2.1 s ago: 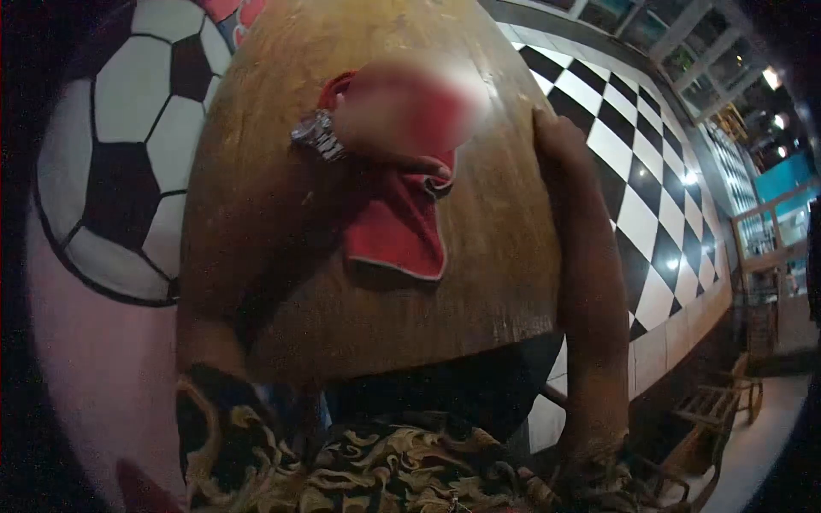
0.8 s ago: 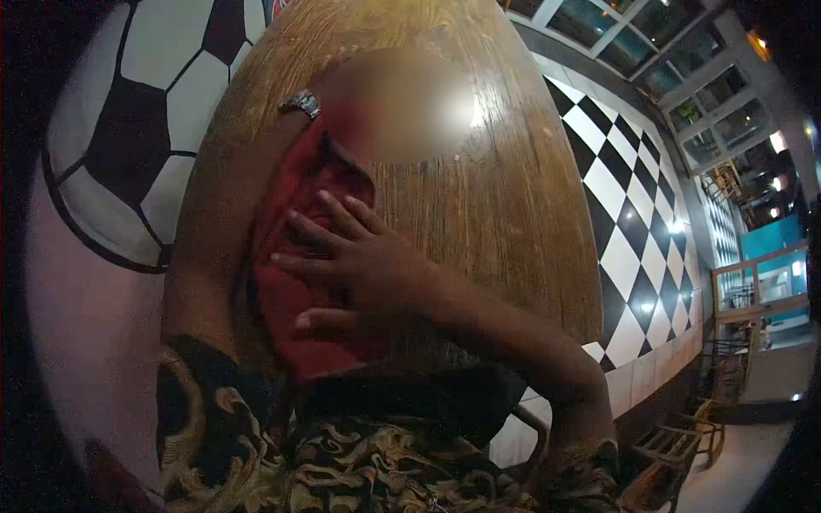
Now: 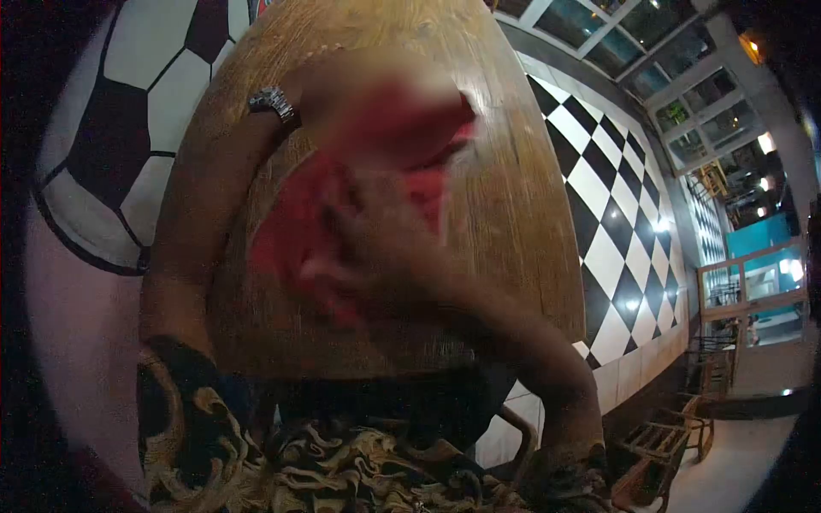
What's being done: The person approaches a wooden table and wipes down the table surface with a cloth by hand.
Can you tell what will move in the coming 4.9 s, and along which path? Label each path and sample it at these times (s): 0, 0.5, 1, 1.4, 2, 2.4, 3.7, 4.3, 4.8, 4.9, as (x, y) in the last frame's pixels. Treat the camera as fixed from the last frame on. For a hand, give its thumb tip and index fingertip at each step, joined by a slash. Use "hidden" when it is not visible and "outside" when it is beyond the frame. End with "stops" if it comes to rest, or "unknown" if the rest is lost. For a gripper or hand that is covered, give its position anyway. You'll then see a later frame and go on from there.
red cleaning cloth: (363, 199) (498, 134) (328, 206) (438, 134) (451, 149) (373, 211) (407, 182) (365, 165) (354, 151) (313, 223)
left hand: (358, 74)/(345, 52) (356, 77)/(347, 55) (326, 73)/(320, 59) (325, 63)/(314, 47) (325, 61)/(314, 46) (323, 64)/(314, 47) (321, 66)/(316, 48) (321, 75)/(313, 49) (320, 68)/(301, 45) (316, 67)/(301, 43)
right hand: (317, 267)/(337, 177) (465, 135)/(505, 114) (308, 281)/(305, 185) (406, 166)/(466, 103) (426, 163)/(493, 102) (329, 312)/(317, 177) (391, 143)/(440, 100) (335, 142)/(390, 81) (315, 206)/(314, 125) (292, 312)/(252, 218)

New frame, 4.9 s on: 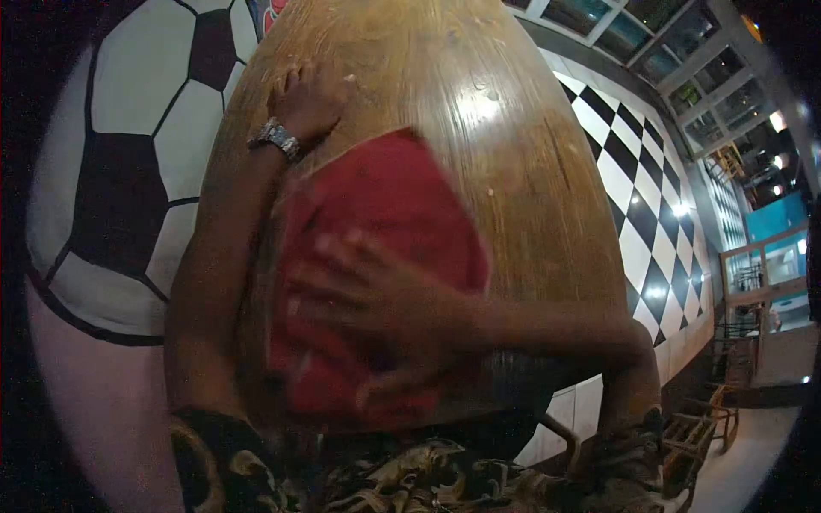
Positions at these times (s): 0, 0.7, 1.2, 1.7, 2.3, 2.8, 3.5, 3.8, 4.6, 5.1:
red cleaning cloth: (375, 280) (378, 254) (483, 156) (405, 265) (366, 293) (460, 170) (419, 245) (459, 177) (418, 240) (471, 163)
right hand: (361, 371)/(306, 280) (363, 354)/(317, 266) (458, 162)/(479, 102) (400, 273)/(376, 194) (380, 402)/(313, 332) (436, 185)/(455, 115) (406, 239)/(394, 168) (418, 206)/(438, 126) (375, 315)/(357, 210) (454, 163)/(481, 106)

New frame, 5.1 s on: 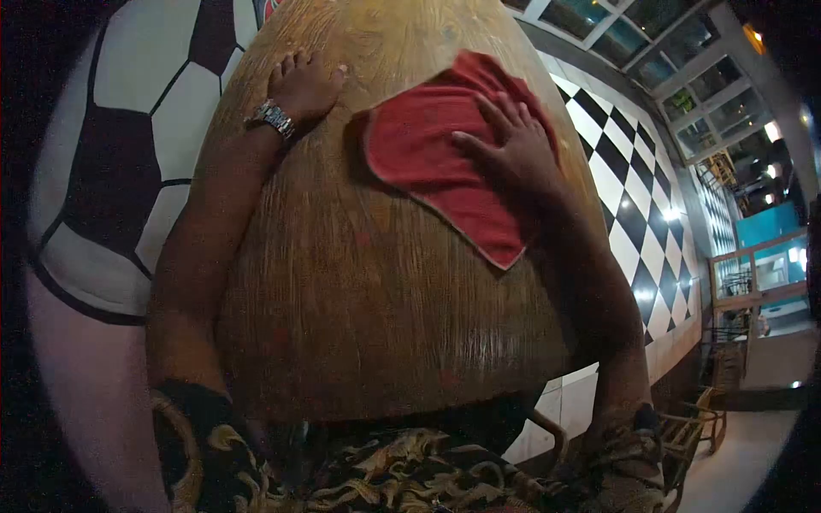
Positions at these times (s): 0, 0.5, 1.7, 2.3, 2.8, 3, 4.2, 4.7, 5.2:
red cleaning cloth: (464, 154) (348, 303) (473, 143) (392, 232) (385, 226) (332, 328) (470, 141) (413, 200) (478, 142)
right hand: (448, 153)/(476, 100) (378, 402)/(306, 337) (474, 145)/(488, 104) (406, 213)/(402, 150) (379, 294)/(352, 223) (365, 387)/(301, 328) (489, 142)/(483, 107) (394, 260)/(369, 186) (490, 139)/(494, 98)

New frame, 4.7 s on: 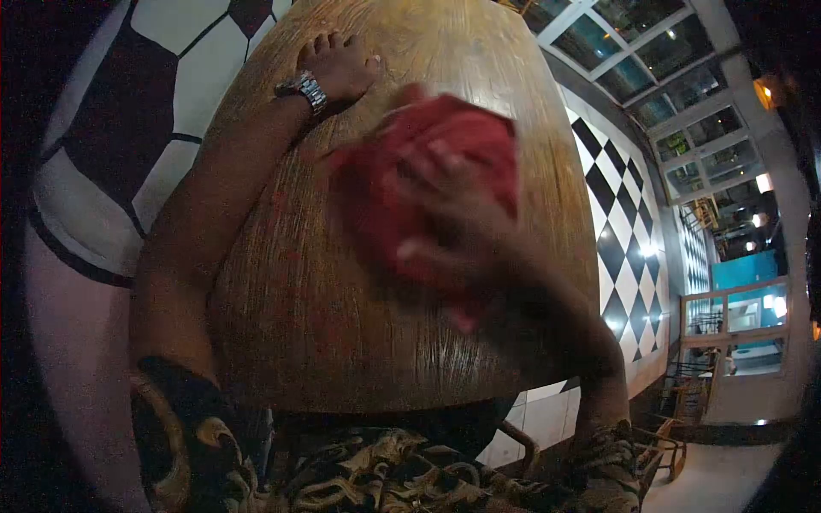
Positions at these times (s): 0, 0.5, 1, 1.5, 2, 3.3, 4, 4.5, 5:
red cleaning cloth: (430, 199) (490, 155) (361, 250) (486, 151) (355, 292) (482, 162) (355, 281) (503, 153) (399, 251)
left hand: (376, 64)/(349, 32) (363, 70)/(352, 39) (363, 63)/(348, 38) (378, 62)/(365, 50) (379, 70)/(383, 60) (376, 73)/(382, 67) (383, 72)/(379, 70) stops
right hand: (402, 254)/(389, 178) (502, 154)/(512, 116) (365, 341)/(320, 266) (494, 154)/(513, 112) (366, 390)/(315, 309) (486, 161)/(504, 121) (383, 333)/(343, 257) (481, 171)/(499, 125) (420, 243)/(409, 172)

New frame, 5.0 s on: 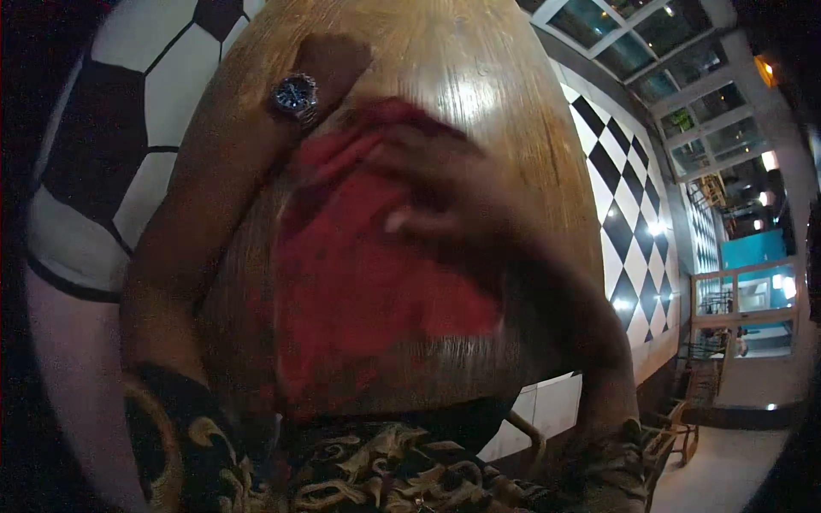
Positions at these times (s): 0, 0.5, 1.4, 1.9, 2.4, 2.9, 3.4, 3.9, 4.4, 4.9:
red cleaning cloth: (378, 244) (402, 191) (395, 199) (438, 154) (474, 131) (323, 316) (367, 255) (471, 176) (473, 183) (455, 170)
left hand: (349, 58)/(350, 57) (360, 55)/(348, 56) (376, 49)/(342, 59) (381, 63)/(344, 61) (374, 54)/(345, 60) (377, 52)/(349, 55) (376, 48)/(349, 57) (376, 42)/(346, 57) (373, 45)/(343, 53) (366, 56)/(333, 56)
right hand: (400, 234)/(385, 159) (394, 274)/(367, 186) (388, 281)/(366, 203) (462, 153)/(474, 100) (486, 140)/(504, 96) (384, 401)/(298, 346) (387, 256)/(364, 179) (435, 192)/(491, 148) (431, 204)/(474, 154) (427, 184)/(460, 122)

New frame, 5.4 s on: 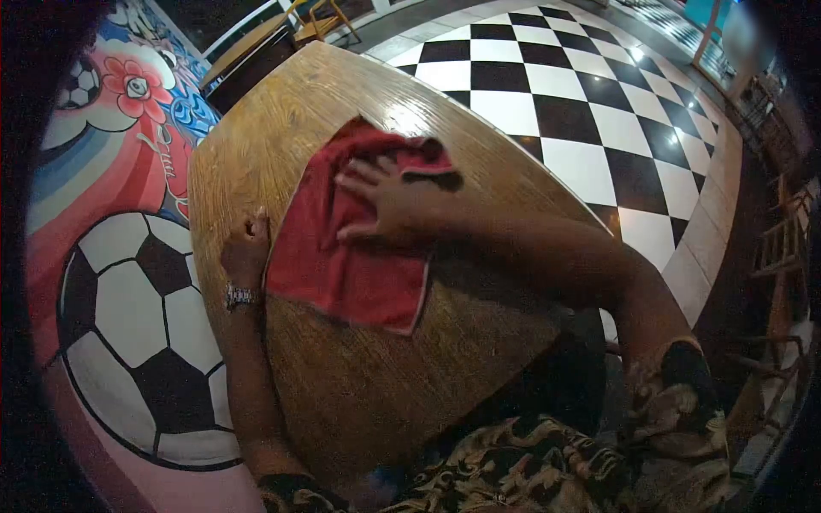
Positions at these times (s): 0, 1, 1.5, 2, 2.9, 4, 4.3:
red cleaning cloth: (357, 224) (357, 246) (377, 214) (369, 203) (445, 280) (338, 214) (303, 225)
left hand: (263, 210)/(254, 232) (262, 208)/(256, 224) (260, 193)/(258, 210) (345, 260)/(292, 184) (502, 339)/(494, 266) (316, 229)/(303, 190) (335, 238)/(317, 207)
right hand: (342, 255)/(339, 188) (345, 258)/(360, 192) (348, 249)/(374, 189) (434, 118)/(456, 125) stops

